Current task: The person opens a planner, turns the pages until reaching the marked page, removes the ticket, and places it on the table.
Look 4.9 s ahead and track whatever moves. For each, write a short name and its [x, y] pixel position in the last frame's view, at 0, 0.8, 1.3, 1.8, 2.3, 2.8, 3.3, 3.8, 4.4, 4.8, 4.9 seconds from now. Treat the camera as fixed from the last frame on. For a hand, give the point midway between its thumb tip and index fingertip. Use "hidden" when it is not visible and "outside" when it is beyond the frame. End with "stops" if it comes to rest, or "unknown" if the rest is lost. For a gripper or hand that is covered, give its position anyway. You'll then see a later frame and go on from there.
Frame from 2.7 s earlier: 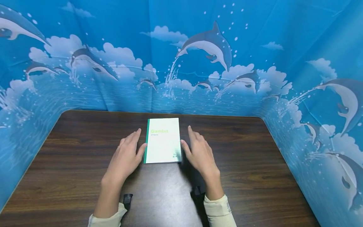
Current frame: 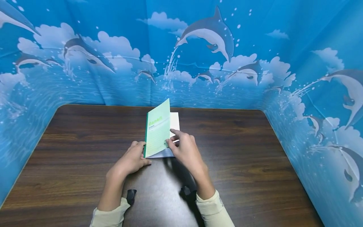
notebook with pale green cover: [161, 132] [158, 128] [151, 130] [146, 131] [145, 132] stops
left hand: [145, 152] [144, 152] [142, 148] [132, 146] [120, 149] [105, 151] [100, 153] stops
right hand: [164, 135] [144, 134] [133, 140] [129, 147] [126, 151] [127, 154] [129, 153] [130, 152] [136, 148] [150, 134] [153, 131]

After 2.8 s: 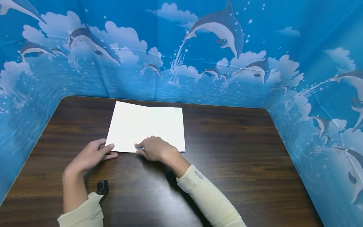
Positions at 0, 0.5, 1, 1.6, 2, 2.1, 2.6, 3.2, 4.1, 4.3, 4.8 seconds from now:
right hand: [131, 148] [133, 148] [134, 147] [140, 142] [155, 129] [158, 127] [167, 117] [170, 108] [171, 111] stops

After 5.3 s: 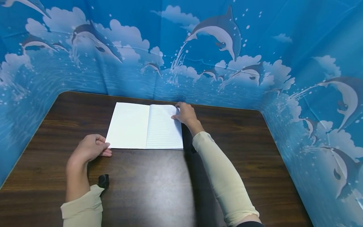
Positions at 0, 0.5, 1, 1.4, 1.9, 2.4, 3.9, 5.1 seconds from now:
right hand: [169, 111] [167, 110] [170, 105] [170, 105] [167, 104] [162, 100] [138, 99] [121, 117]

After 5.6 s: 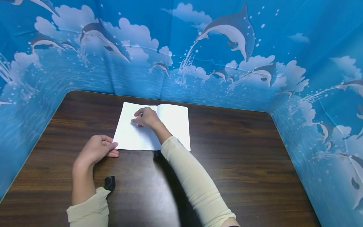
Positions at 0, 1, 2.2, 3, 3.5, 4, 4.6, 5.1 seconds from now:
right hand: [129, 119] [139, 114] [179, 116] [183, 118] [183, 118] [183, 115] [185, 114] [183, 111]

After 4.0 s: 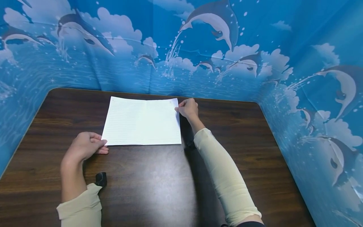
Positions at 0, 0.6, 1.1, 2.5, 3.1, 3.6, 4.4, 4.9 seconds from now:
right hand: [173, 109] [174, 107] [172, 104] [167, 99] [161, 96] [152, 93] [137, 91] [125, 93]

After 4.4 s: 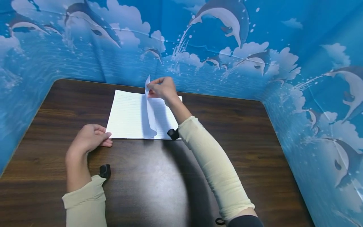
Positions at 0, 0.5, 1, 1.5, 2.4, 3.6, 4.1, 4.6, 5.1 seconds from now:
right hand: [143, 86] [130, 87] [123, 95] [120, 103] [123, 102] [163, 95] [171, 98] stops

